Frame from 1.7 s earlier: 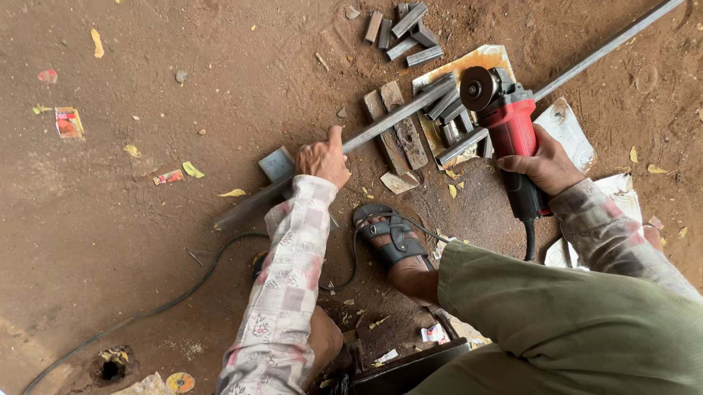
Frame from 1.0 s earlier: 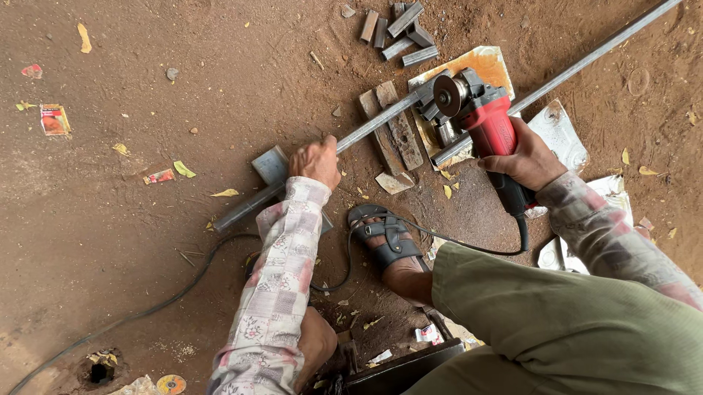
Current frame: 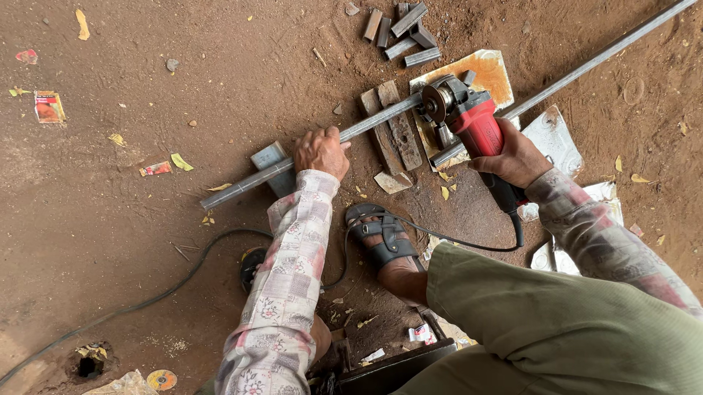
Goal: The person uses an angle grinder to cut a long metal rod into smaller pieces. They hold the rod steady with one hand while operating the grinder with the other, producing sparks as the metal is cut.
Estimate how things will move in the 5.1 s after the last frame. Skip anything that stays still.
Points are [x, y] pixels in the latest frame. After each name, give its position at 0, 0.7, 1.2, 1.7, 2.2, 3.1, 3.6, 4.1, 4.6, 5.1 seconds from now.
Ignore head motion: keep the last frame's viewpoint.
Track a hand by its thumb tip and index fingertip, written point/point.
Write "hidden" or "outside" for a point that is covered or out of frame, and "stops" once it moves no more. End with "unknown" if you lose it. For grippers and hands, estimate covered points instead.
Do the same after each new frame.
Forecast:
shorter square metal rod: [324, 144] [326, 142] [325, 141] [324, 140] [324, 140] [328, 145] [328, 150] [330, 153] stops
right hand: [472, 168]/[485, 125] [473, 158]/[484, 120] [471, 155]/[480, 116] [473, 158]/[481, 124] [476, 156]/[483, 121] [464, 167]/[475, 133] [477, 167]/[487, 131] [474, 178]/[487, 142] [473, 178]/[483, 145] [468, 170]/[479, 137]

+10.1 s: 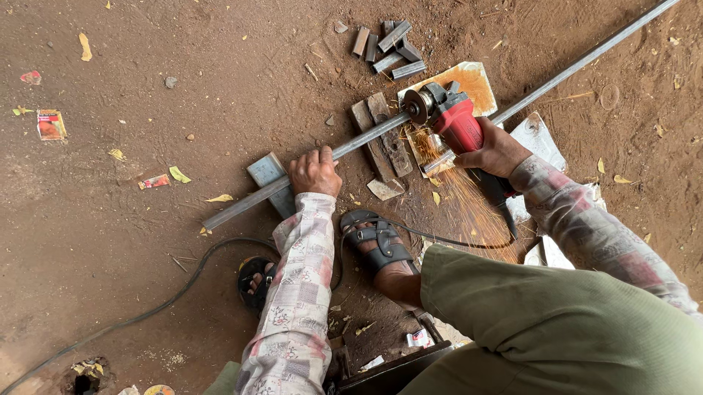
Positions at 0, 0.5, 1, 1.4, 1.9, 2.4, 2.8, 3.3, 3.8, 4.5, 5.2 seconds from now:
red and black angle grinder: [461, 132] [471, 136] [471, 147] [469, 152] [467, 142] [464, 142] [466, 144] [465, 144] [474, 145] [522, 118] [532, 115]
shorter square metal rod: [316, 162] [319, 165] [322, 171] [324, 175] [324, 177] [322, 177] [323, 177] [323, 176] [322, 171] [336, 156] [325, 130]
left hand: [329, 157]/[324, 147] [334, 166]/[322, 156] [332, 164]/[327, 155] [332, 167]/[328, 157] [328, 167]/[327, 159] [327, 167]/[326, 159] [329, 167]/[326, 159] [327, 167]/[326, 159] [334, 168]/[327, 162] [341, 151]/[336, 143] [344, 124]/[340, 131]
right hand: [456, 164]/[464, 128] [465, 166]/[472, 126] [466, 179]/[478, 139] [465, 184]/[477, 143] [461, 174]/[470, 136] [462, 173]/[470, 138] [462, 176]/[470, 140] [460, 175]/[467, 137] [468, 175]/[472, 141] [510, 140]/[517, 119] [518, 137]/[525, 112]

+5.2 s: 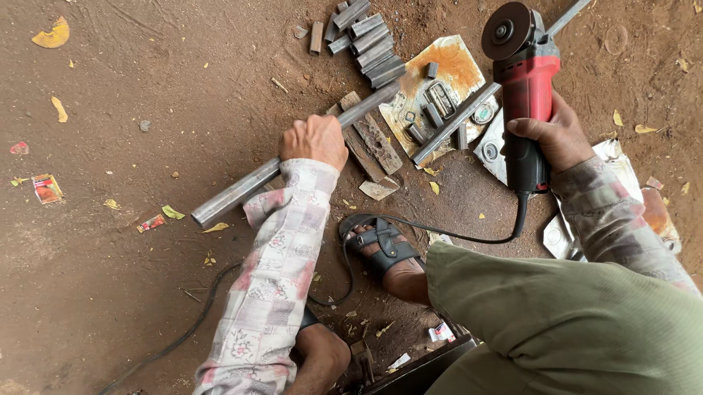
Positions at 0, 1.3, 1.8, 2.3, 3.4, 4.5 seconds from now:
red and black angle grinder: [526, 97] [476, 129] [476, 126] [469, 128] [471, 124] [440, 126]
shorter square metal rod: [304, 149] [318, 151] [322, 154] [325, 137] [331, 146] [308, 160]
left hand: [323, 139]/[320, 147] [321, 154]/[313, 141] [332, 160]/[321, 136] [329, 143]/[320, 131] [333, 149]/[335, 139] [325, 154]/[323, 148]
right hand: [513, 125]/[519, 93] [468, 160]/[473, 124] [472, 160]/[476, 123] [459, 166]/[474, 125] [462, 160]/[475, 115] [440, 158]/[451, 112]

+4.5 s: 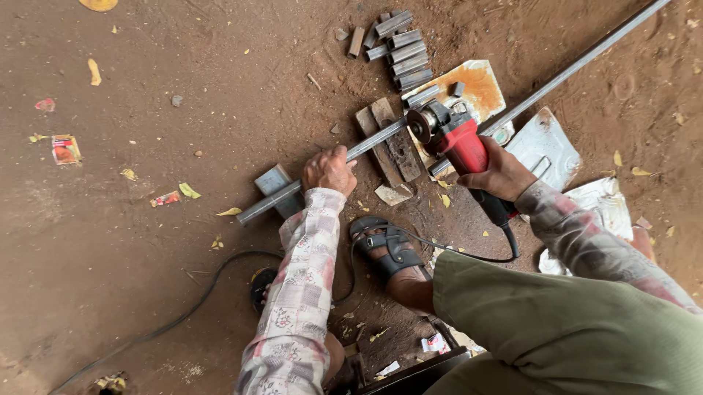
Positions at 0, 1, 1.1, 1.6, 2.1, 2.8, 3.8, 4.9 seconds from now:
red and black angle grinder: [465, 150] [477, 136] [477, 140] [478, 147] [475, 145] [474, 138] [482, 150] [476, 150]
shorter square metal rod: [328, 167] [347, 144] [350, 143] [351, 147] [346, 147] [341, 151] [345, 171] [343, 178]
left hand: [347, 163]/[345, 157] [359, 146]/[356, 138] [352, 147]/[351, 139] [353, 152]/[354, 143] [350, 151]/[351, 139] [358, 153]/[355, 144] [360, 160]/[355, 151] [357, 164]/[355, 155]
right hand: [462, 182]/[476, 138] [472, 170]/[493, 127] [467, 175]/[489, 133] [470, 182]/[485, 144] [466, 181]/[481, 143] [471, 170]/[483, 130] [476, 185]/[486, 144] [470, 183]/[479, 146]

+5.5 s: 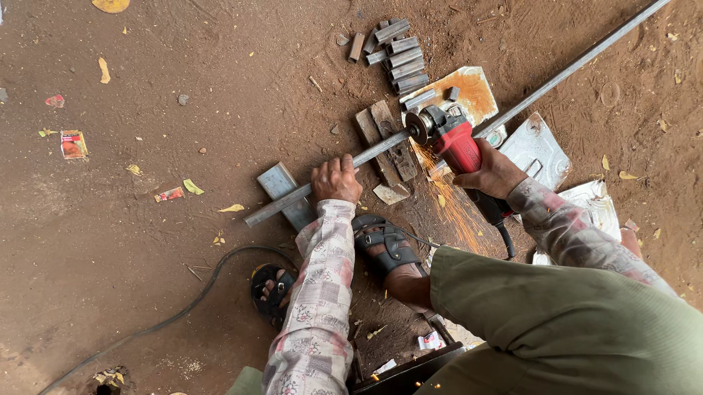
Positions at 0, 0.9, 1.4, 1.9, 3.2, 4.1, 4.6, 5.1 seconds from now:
red and black angle grinder: [460, 150] [459, 153] [460, 152] [475, 148] [470, 145] stops
shorter square metal rod: [333, 176] [333, 176] [333, 173] [338, 171] [335, 163] [343, 159] [340, 154] [340, 153]
left hand: [346, 163]/[344, 155] [350, 164]/[346, 156] [347, 164]/[345, 155] [355, 176]/[344, 172] [350, 155]/[345, 144] [357, 154]/[355, 143] [357, 145]/[354, 134] [358, 147]/[354, 135]
right hand: [454, 184]/[466, 145] [453, 183]/[464, 143] [454, 183]/[468, 143] [469, 182]/[474, 151] [463, 177]/[473, 136] [466, 180]/[475, 147] [466, 176]/[481, 139] [465, 175]/[480, 138]

